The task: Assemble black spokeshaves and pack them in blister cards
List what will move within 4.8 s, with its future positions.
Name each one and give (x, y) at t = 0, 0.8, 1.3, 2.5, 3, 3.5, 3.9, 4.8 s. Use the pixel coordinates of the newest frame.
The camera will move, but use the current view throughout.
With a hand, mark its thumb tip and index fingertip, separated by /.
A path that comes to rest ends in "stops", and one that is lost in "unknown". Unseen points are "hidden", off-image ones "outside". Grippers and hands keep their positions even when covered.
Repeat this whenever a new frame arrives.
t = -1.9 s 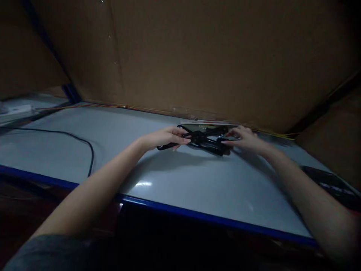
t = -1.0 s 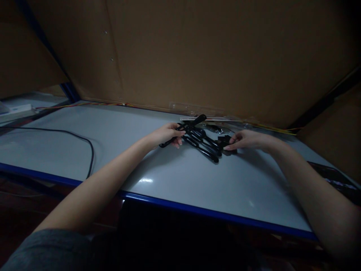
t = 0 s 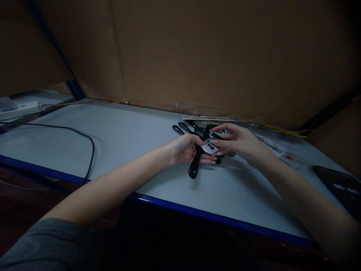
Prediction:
black spokeshave body: (200, 148) (195, 146) (201, 149) (202, 156) (201, 157) (197, 147) (196, 148) (196, 150)
slotted steel blade: (209, 147) (202, 144) (204, 149) hidden hidden hidden hidden hidden
black cap iron: (217, 136) (214, 144) hidden (205, 156) (203, 157) (198, 149) (197, 149) (197, 152)
left hand: (206, 145)/(216, 148) (202, 148)/(206, 144) (209, 152)/(211, 149) (208, 143)/(216, 156) (212, 151)/(216, 161) (200, 148)/(208, 149) (203, 147)/(206, 148) (201, 150)/(206, 148)
right hand: (209, 142)/(210, 131) (217, 137)/(212, 142) (204, 146)/(210, 153) (207, 155)/(208, 152) (207, 151)/(208, 136) (231, 135)/(229, 135) (227, 134)/(227, 132) (224, 127)/(224, 129)

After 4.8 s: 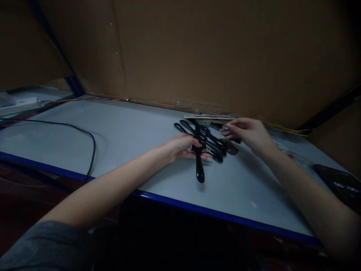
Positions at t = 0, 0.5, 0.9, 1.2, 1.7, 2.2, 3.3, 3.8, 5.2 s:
small silver thumbscrew: (225, 129) (203, 141) (202, 145) (202, 147) (201, 144) (206, 147) (205, 146) (205, 145) (204, 143)
left hand: (203, 148)/(208, 146) (202, 153)/(208, 145) (203, 155)/(209, 147) (204, 156)/(210, 148) (205, 157)/(211, 149) (204, 155)/(211, 146) (204, 154)/(211, 146) (204, 154)/(209, 145) (204, 151)/(209, 145)
right hand: (226, 125)/(225, 128) (209, 143)/(202, 143) (207, 145)/(201, 146) (205, 149)/(201, 148) (204, 145)/(213, 151) (212, 138)/(209, 148) (209, 140)/(213, 151) (208, 141)/(214, 153) (242, 123)/(238, 118)

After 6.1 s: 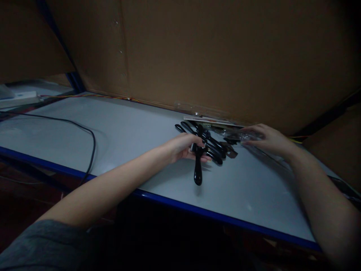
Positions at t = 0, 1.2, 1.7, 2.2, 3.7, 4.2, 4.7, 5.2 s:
black spokeshave body: (199, 149) (203, 143) (210, 121) (201, 135) (193, 156) (195, 154) (170, 146) (171, 146)
clear plastic blister shell: (238, 135) (203, 153) (217, 106) (203, 135) (199, 158) (199, 156) (174, 147) (174, 147)
yellow backing card: hidden (261, 135) (261, 135) (261, 135) (232, 138) (254, 137) (269, 144) (262, 142)
left hand: (205, 147)/(209, 145) (214, 138)/(215, 136) (213, 140)/(212, 117) (183, 136)/(197, 131) (209, 137)/(213, 133) (194, 162)/(196, 144) (178, 147)/(176, 137) (181, 146)/(178, 139)
right hand: (243, 143)/(242, 132) (221, 150)/(215, 126) (236, 125)/(234, 111) (242, 134)/(238, 127) (237, 131)/(232, 133) (252, 126)/(247, 131) (247, 132)/(259, 136) (243, 128)/(256, 132)

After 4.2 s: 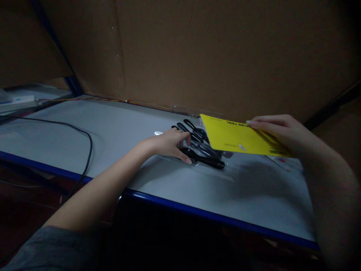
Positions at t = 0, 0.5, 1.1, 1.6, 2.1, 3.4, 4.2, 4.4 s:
black spokeshave body: (191, 154) (167, 147) (167, 147) (168, 148) (173, 151) hidden (140, 112) (138, 116)
clear plastic blister shell: (195, 157) (170, 148) (170, 148) (170, 149) (171, 153) hidden (142, 112) (139, 116)
yellow backing card: (248, 137) (264, 144) (257, 142) (234, 145) (219, 153) (188, 154) (143, 115) (138, 120)
left hand: (190, 163)/(192, 145) (174, 149)/(173, 138) (177, 147)/(175, 140) (181, 148)/(178, 141) (168, 124)/(162, 126) (157, 155)/(153, 148) (126, 120)/(129, 121) (121, 125)/(128, 124)
right hand: (246, 126)/(242, 131) (243, 132)/(254, 136) (238, 128)/(252, 132) (222, 131)/(233, 139) (250, 115)/(244, 122) (198, 150)/(207, 150) (239, 119)/(238, 124) (242, 125)/(239, 126)

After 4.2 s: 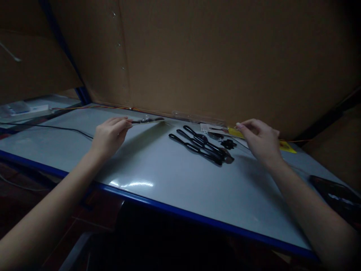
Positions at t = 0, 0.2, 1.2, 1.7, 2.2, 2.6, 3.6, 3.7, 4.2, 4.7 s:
black spokeshave body: (143, 120) (141, 123) (141, 127) stops
black spokeshave body: (201, 139) (201, 139) (201, 139) (211, 132) (209, 136) (190, 146) (191, 150) stops
clear plastic blister shell: (145, 120) (142, 123) (141, 126) stops
yellow backing card: (146, 123) (141, 127) (140, 131) stops
black cap iron: hidden hidden hidden hidden hidden (232, 142) (234, 132) (236, 134) hidden hidden
left hand: (130, 127)/(133, 128) (126, 132)/(132, 131) (174, 133)/(175, 130) (198, 127)/(199, 121) (214, 142)/(213, 141) (199, 142)/(201, 142) (197, 144)/(202, 148) (198, 144)/(202, 147) (199, 143)/(202, 147) (200, 143)/(204, 149)
right hand: (239, 126)/(238, 130) (244, 131)/(241, 132) (211, 149)/(218, 151) (226, 131)/(228, 131) (240, 123)/(232, 120) (229, 144)/(231, 140) (235, 133)/(232, 131) (237, 131)/(237, 123) (227, 163)/(236, 163) (233, 162)/(242, 161)

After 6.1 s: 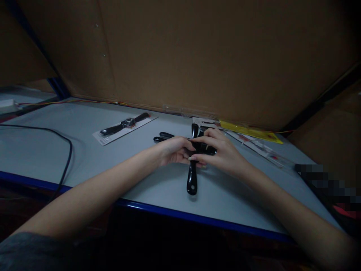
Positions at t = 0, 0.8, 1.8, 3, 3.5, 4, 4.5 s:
slotted steel blade: (197, 148) (190, 151) (187, 147) (185, 151) (186, 151) stops
black cap iron: (210, 151) (205, 137) (190, 147) (191, 152) (193, 153) (194, 155) (196, 155)
small silver thumbscrew: hidden hidden hidden (212, 136) (193, 146) (190, 148) (190, 146)
left hand: (195, 152)/(204, 149) (194, 146)/(205, 149) (191, 141)/(201, 142) (196, 141)/(201, 147) (194, 141)/(203, 146) (193, 144)/(203, 146) (194, 141)/(204, 143)
right hand: (192, 158)/(189, 143) (205, 141)/(211, 137) (197, 150)/(189, 150) (209, 135)/(214, 134) (197, 147)/(196, 148) (193, 147)/(194, 151) (192, 147)/(191, 146)

